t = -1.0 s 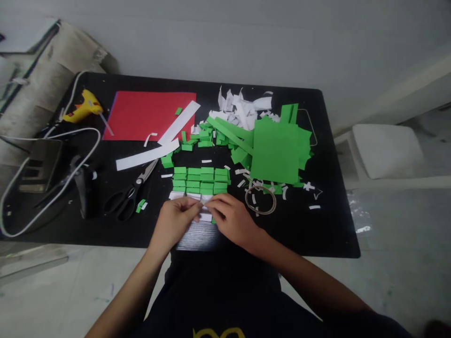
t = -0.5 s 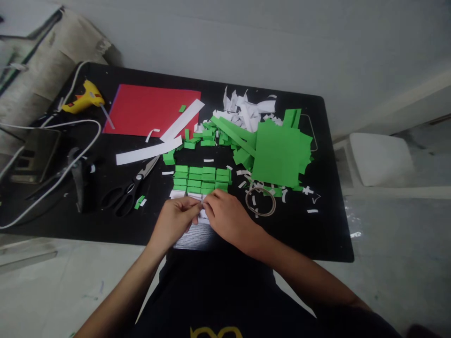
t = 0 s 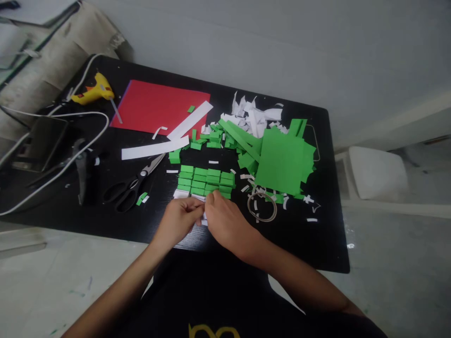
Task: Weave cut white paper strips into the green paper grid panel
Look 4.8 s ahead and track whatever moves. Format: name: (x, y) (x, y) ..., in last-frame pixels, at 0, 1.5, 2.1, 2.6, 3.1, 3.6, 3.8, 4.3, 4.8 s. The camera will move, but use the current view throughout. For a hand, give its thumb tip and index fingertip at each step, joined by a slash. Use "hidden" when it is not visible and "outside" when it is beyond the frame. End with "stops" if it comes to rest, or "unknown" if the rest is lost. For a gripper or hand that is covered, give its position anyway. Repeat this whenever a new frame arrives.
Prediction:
short white paper strip: (204, 204) (205, 204) (205, 205) (210, 201) stops
left hand: (208, 209)/(206, 215) (208, 206)/(206, 214) (208, 207)/(206, 213) (202, 205)/(203, 205) (206, 199)/(206, 199) (210, 201)/(209, 200) (211, 201)/(210, 199) (210, 199)/(212, 196) (208, 199)/(213, 195)
right hand: (214, 206)/(207, 207) (212, 204)/(211, 206) (267, 183)/(259, 180) (218, 204)/(215, 205) (218, 202)/(217, 202) (218, 201)/(214, 199) (217, 201)/(213, 202) (219, 208)/(209, 204) (218, 209)/(209, 206)

